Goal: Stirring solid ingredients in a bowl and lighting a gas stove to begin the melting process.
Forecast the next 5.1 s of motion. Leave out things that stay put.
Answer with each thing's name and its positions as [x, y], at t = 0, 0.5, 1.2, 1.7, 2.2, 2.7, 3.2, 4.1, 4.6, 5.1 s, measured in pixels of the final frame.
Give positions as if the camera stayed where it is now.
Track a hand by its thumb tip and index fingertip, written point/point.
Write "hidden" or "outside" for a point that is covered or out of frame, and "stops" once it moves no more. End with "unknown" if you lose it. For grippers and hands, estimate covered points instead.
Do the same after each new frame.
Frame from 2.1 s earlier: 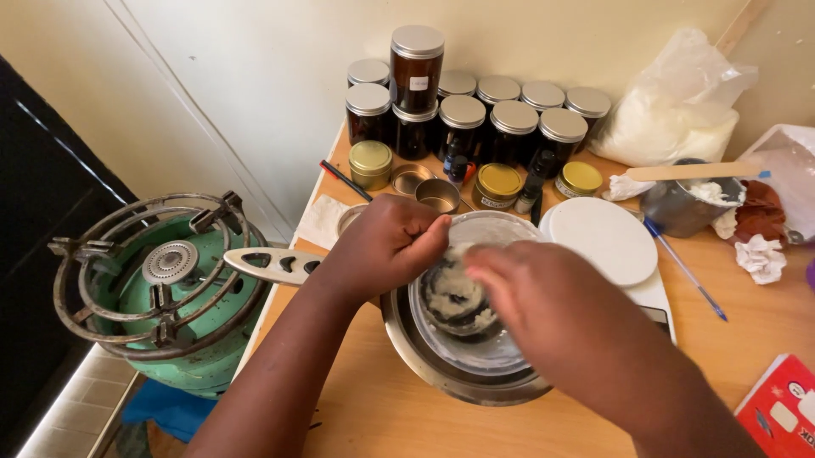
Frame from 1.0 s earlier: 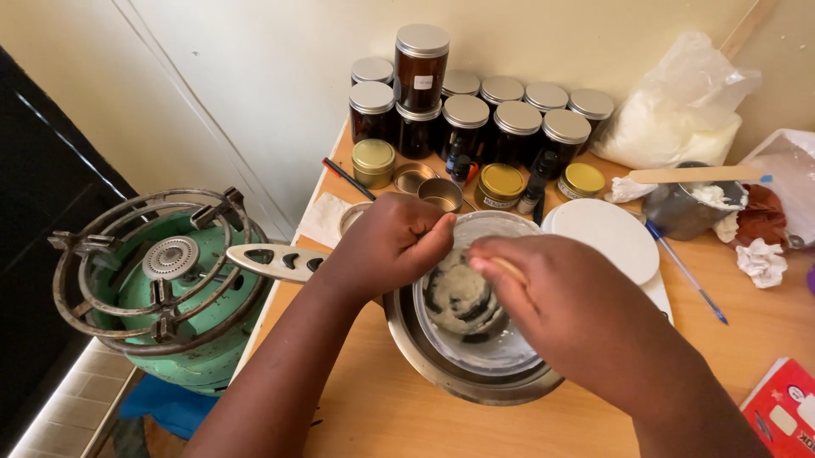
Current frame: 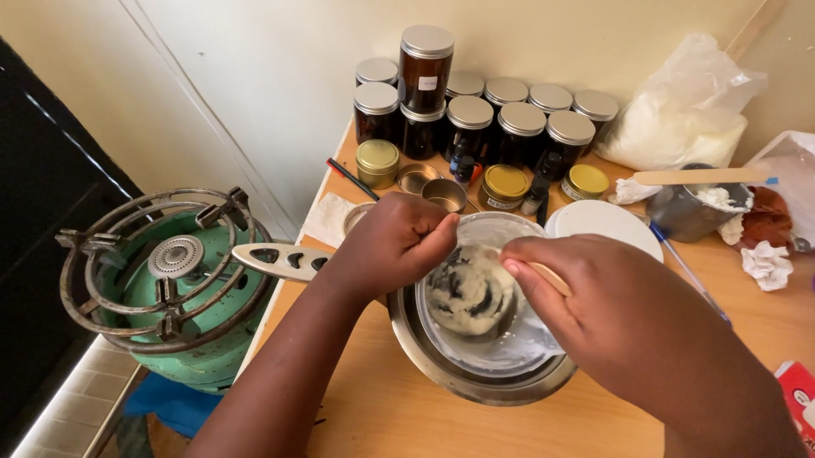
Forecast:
wooden stirring stick: [545, 275] [522, 251] [488, 292] [511, 309] [523, 279] [482, 285] [524, 281] [496, 271] [489, 291] [500, 298]
right hand: [512, 271]/[502, 269] [519, 229]/[506, 247] [452, 287]/[440, 302] [474, 313]/[471, 328] [500, 274]/[530, 311] [476, 267]/[467, 295] [527, 268]/[513, 286] [473, 260]/[470, 294] [475, 277]/[466, 304] [480, 290]/[492, 324]

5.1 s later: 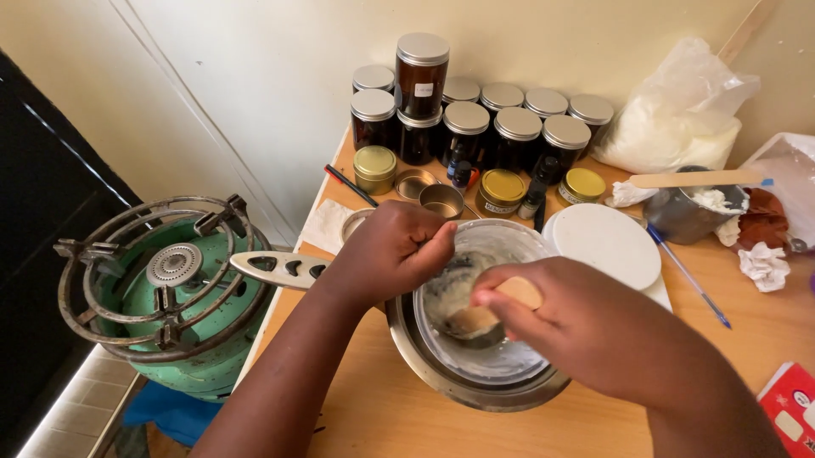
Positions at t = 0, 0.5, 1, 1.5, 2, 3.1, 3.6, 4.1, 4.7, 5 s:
wooden stirring stick: [499, 303] [511, 311] [510, 301] [537, 256] [550, 262] [519, 287] [523, 253] [526, 266] [517, 300] [499, 316]
right hand: [480, 295]/[492, 329] [486, 314]/[486, 342] [498, 293]/[493, 323] [514, 249]/[527, 287] [520, 256]/[502, 271] [507, 273]/[499, 297] [505, 250]/[489, 259] [500, 263]/[485, 274] [499, 291]/[500, 322] [458, 320]/[489, 343]

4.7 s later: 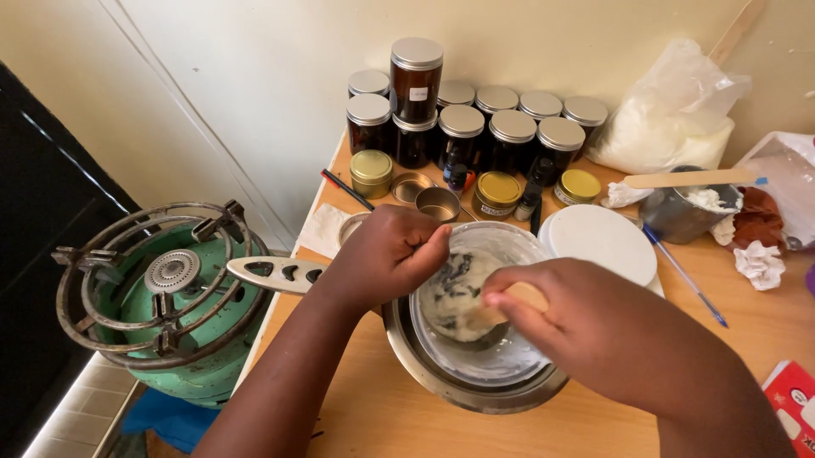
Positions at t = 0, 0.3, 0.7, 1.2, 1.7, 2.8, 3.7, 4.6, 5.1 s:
wooden stirring stick: [512, 302] [495, 318] [499, 304] [520, 292] [507, 301] [507, 256] [525, 281] [544, 275] [536, 261]
right hand: [494, 293]/[496, 324] [454, 323]/[485, 345] [471, 309]/[450, 301] [497, 293]/[475, 317] [471, 306]/[481, 334] [491, 248]/[481, 262] [502, 283]/[480, 272] [511, 276]/[495, 269] [523, 246]/[517, 274]

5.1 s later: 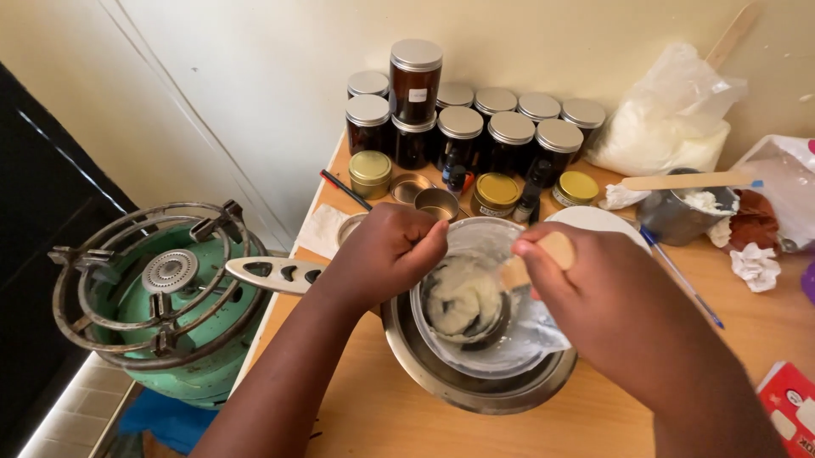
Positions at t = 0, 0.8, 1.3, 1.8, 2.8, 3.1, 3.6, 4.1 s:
wooden stirring stick: [535, 261] [526, 285] [427, 276] stops
clear plastic measuring jug: [481, 298] [484, 299] [481, 275] [468, 295] [359, 321] [357, 321] [436, 291] [483, 278]
steel saucepan with long handle: [478, 354] [478, 354] [478, 354] [478, 354] [406, 355] [401, 359] [456, 349] [512, 328]
left hand: [448, 226]/[405, 256] [448, 226]/[406, 255] [435, 223]/[401, 252] [423, 235]/[391, 276] [320, 281]/[273, 283] [320, 278]/[268, 278] [387, 261]/[360, 297] [435, 253]/[394, 290]
right hand: [522, 245]/[516, 274] [527, 271]/[501, 290] [580, 208]/[573, 207] [539, 196]/[543, 232] [450, 309]/[465, 314] [455, 298]/[455, 306] [496, 262]/[487, 270] [582, 202]/[566, 217]

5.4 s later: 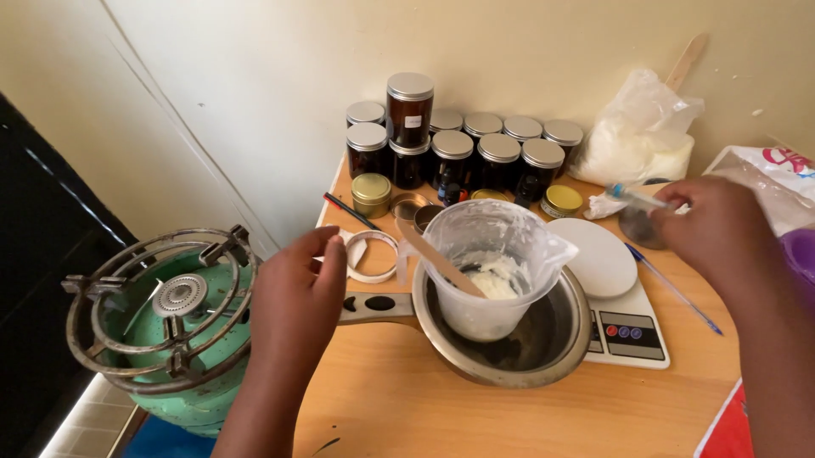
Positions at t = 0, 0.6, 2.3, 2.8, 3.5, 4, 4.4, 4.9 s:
clear lighter with blue top: [637, 198] [195, 318] [182, 244] [183, 250] [185, 243] [171, 264] hidden hidden
left hand: [336, 240]/[341, 232] [141, 325]/[200, 301] unknown
right hand: [659, 215]/[656, 203] [176, 396]/[182, 372] [172, 257]/[187, 268] [176, 261]/[185, 272] [182, 246]/[184, 259] [148, 262]/[185, 278] [181, 265]/[202, 287] [175, 269]/[196, 289]

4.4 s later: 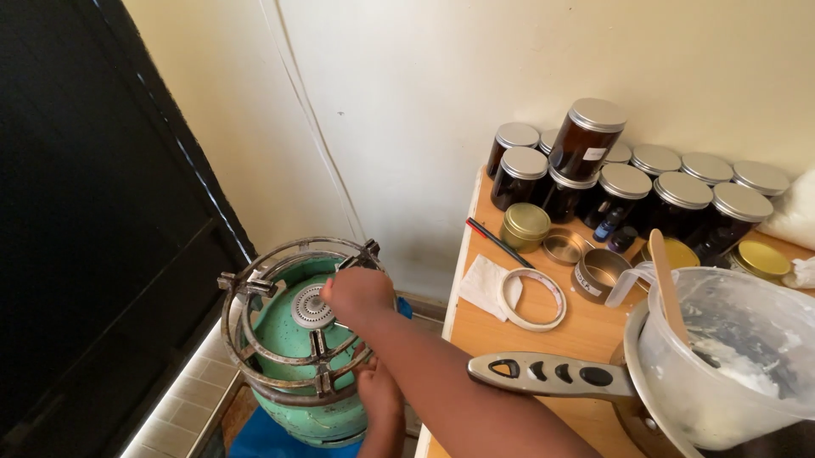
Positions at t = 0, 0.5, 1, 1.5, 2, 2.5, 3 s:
steel saucepan with long handle: [713, 426] [713, 426] [713, 426] [713, 426] [713, 426] [713, 426] [744, 422]
clear lighter with blue top: hidden hidden hidden [368, 279] [557, 416] outside outside
left hand: [389, 357]/[386, 369] [390, 352]/[368, 351] [384, 360]/[384, 368] [396, 387]/[388, 383] [434, 396]/[423, 439] [602, 418]/[587, 403] [588, 381]/[586, 382]
right hand: [330, 280]/[348, 305] [326, 283]/[344, 307] [312, 283]/[340, 311] [374, 328]/[361, 283] [570, 434]/[568, 390] outside outside

